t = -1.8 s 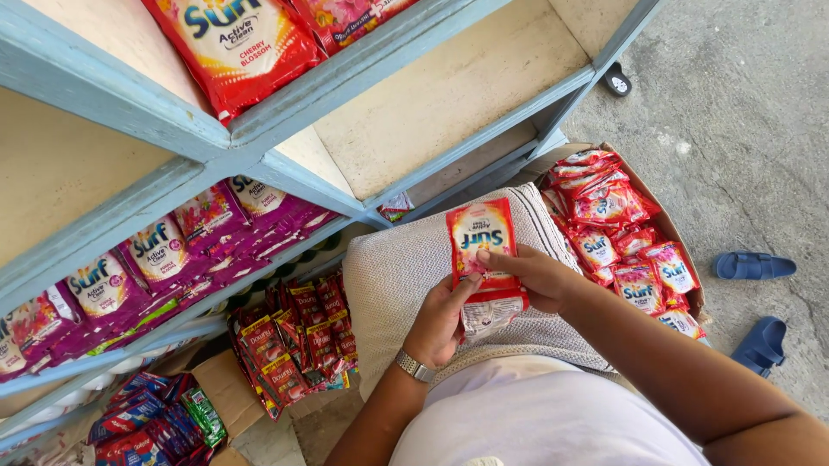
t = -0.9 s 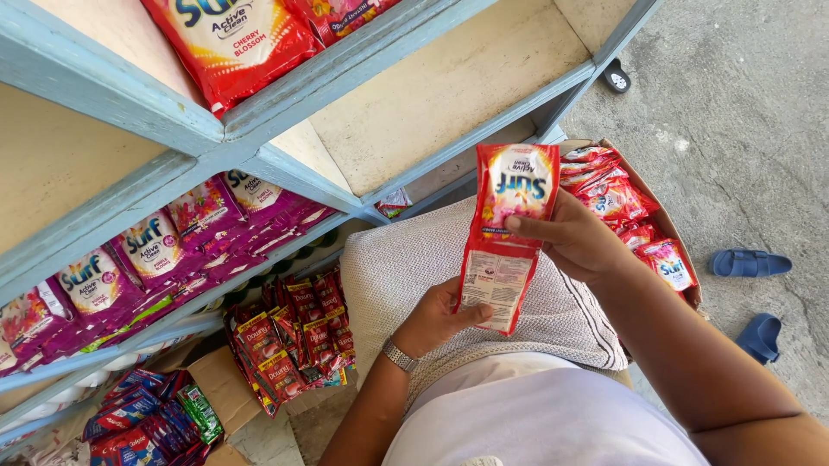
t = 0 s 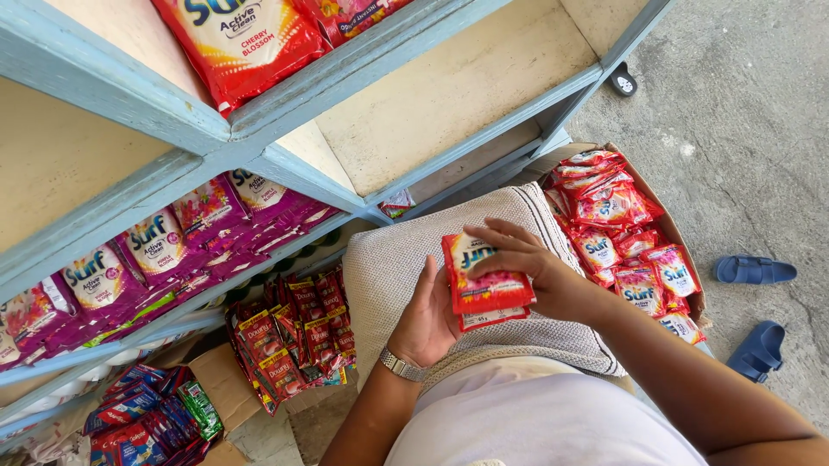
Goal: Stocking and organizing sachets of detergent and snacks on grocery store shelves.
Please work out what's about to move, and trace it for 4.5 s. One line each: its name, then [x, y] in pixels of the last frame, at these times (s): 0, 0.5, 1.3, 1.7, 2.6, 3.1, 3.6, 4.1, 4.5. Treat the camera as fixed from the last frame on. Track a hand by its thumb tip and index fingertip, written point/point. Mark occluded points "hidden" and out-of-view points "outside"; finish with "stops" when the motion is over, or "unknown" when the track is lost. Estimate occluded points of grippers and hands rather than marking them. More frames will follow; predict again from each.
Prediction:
red Surf detergent sachet strip: [487, 274] [460, 257] [468, 257] [484, 214] outside outside outside outside outside
left hand: [425, 258]/[476, 254] [454, 276]/[446, 242] [442, 244]/[461, 232] [453, 214]/[461, 191] outside outside outside outside outside
right hand: [493, 303]/[470, 272] [511, 275]/[495, 226] [496, 274]/[487, 238] [515, 251]/[514, 175] outside outside outside outside outside

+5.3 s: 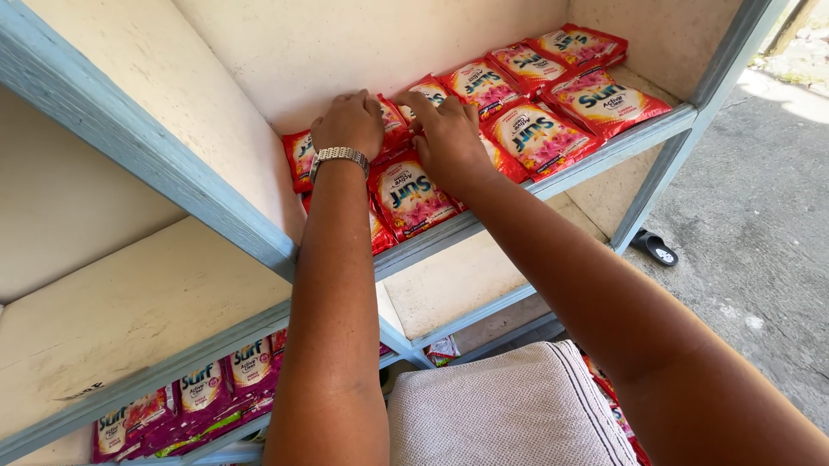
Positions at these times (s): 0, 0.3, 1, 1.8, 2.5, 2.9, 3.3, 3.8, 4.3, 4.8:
red Surf detergent sachet strip: [389, 124] [389, 123] [388, 149] hidden hidden hidden hidden hidden hidden hidden
red Surf detergent sachet strip: hidden hidden hidden [674, 414] [667, 396] [670, 364] [633, 300] [489, 316] [471, 351] [475, 361]
left hand: [371, 101]/[366, 98] [377, 103]/[367, 94] [453, 180]/[424, 144] [510, 394]/[514, 381] [530, 399]/[535, 386] [527, 397]/[530, 385] [516, 387]/[519, 370] [472, 355]/[451, 317] [440, 364]/[436, 345] [450, 370]/[447, 352]
right hand: [419, 133]/[401, 99] [420, 134]/[398, 117] [449, 151]/[441, 134] [692, 432]/[715, 422] [671, 395]/[686, 393] [680, 352]/[696, 361] [656, 304]/[665, 302] [526, 327]/[518, 299] [504, 344]/[498, 319] [474, 380]/[466, 346]

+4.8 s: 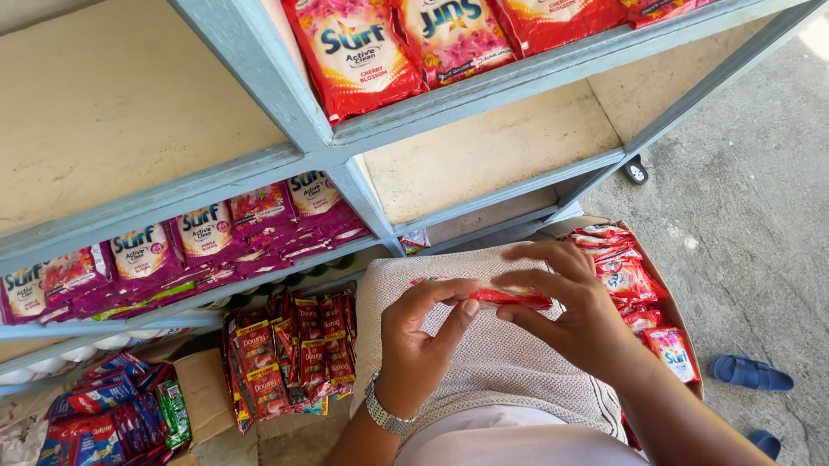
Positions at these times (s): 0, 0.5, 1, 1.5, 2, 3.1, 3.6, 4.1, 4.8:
red Surf detergent sachet strip: [503, 298] [496, 318] [526, 348] [487, 342] [484, 329] [515, 311] [505, 328] [479, 322] [476, 308]
left hand: [477, 305]/[475, 284] [429, 289]/[435, 266] [450, 305]/[466, 302] [429, 285]/[438, 264] [491, 328]/[483, 300] [514, 357]/[496, 287] [498, 342]/[485, 309] [473, 315]/[479, 303] [451, 287]/[464, 288]
right hand: [500, 318]/[497, 280] [510, 323]/[508, 307] [576, 380]/[563, 364] [544, 412]/[525, 388] [512, 354]/[500, 335] [536, 273]/[531, 270] [511, 279]/[506, 280] [498, 294]/[494, 267] [500, 323]/[500, 281]

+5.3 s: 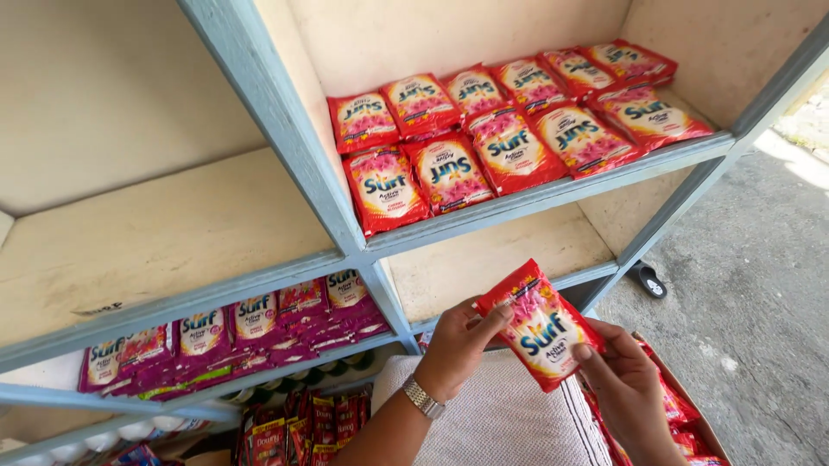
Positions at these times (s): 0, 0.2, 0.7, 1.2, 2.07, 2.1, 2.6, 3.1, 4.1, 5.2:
red Surf detergent sachet strip: [539, 326] [559, 327] [573, 285] [548, 150] [478, 71] [478, 70] [477, 69] [484, 71] [493, 75] [471, 66]
left hand: [502, 305]/[507, 307] [518, 303]/[523, 276] [527, 271]/[528, 231] [524, 116]/[527, 80] [449, 50]/[446, 31] [449, 50]/[446, 31] [457, 44]/[459, 42] [484, 52]/[483, 35] [489, 61]/[479, 49] [482, 335]/[479, 312]
right hand: [584, 346]/[578, 324] [610, 342]/[603, 317] [635, 297]/[623, 276] [593, 189]/[594, 169] [507, 78]/[515, 69] [507, 79]/[515, 67] [501, 83]/[502, 71] [500, 80]/[503, 72] [512, 70]/[509, 58] [566, 107]/[570, 94]

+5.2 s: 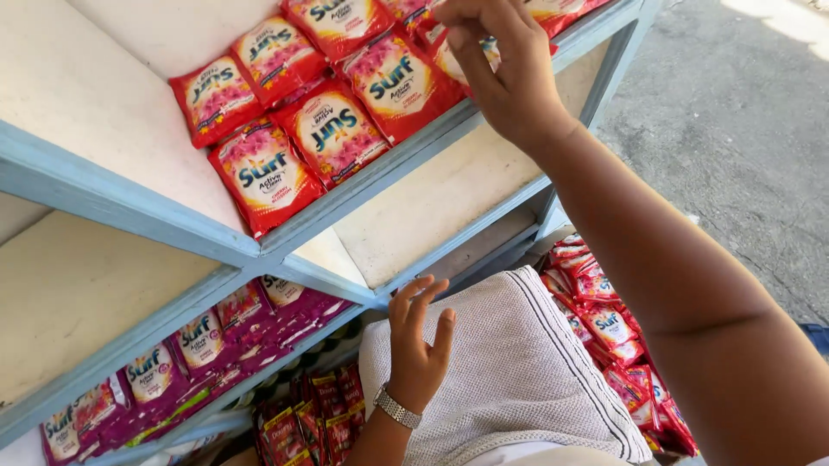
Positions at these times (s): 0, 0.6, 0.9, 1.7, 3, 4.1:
left hand: [454, 313]/[446, 288] [450, 324]/[444, 301] [440, 336]/[432, 313] [441, 338]/[435, 317] [525, 359]/[529, 336] [535, 356]/[539, 337]
right hand: [467, 32]/[469, 11] [477, 64]/[455, 35] [461, 51]/[445, 10] [479, 67]/[493, 56] [619, 330]/[616, 314] [627, 312]/[633, 301]

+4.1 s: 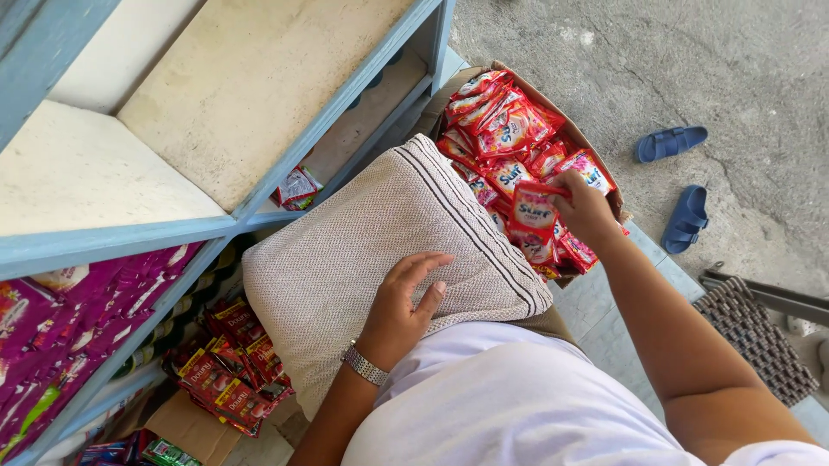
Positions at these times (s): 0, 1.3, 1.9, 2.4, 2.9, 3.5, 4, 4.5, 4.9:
red Surf detergent sachet strip: [535, 220] [369, 296] [327, 303] [374, 270] [371, 264] [381, 256] [349, 218] outside outside
left hand: [446, 283]/[450, 259] [313, 252]/[350, 241] [297, 278]/[319, 265] [342, 273]/[384, 274] [362, 262]/[379, 250] [372, 269]/[370, 250] [318, 245]/[324, 216] outside outside
right hand: [550, 200]/[556, 186] [420, 337]/[406, 338] [391, 336]/[371, 333] [404, 272]/[394, 251] [387, 249]/[381, 209] [415, 257]/[407, 228] [409, 223]/[396, 197] outside outside

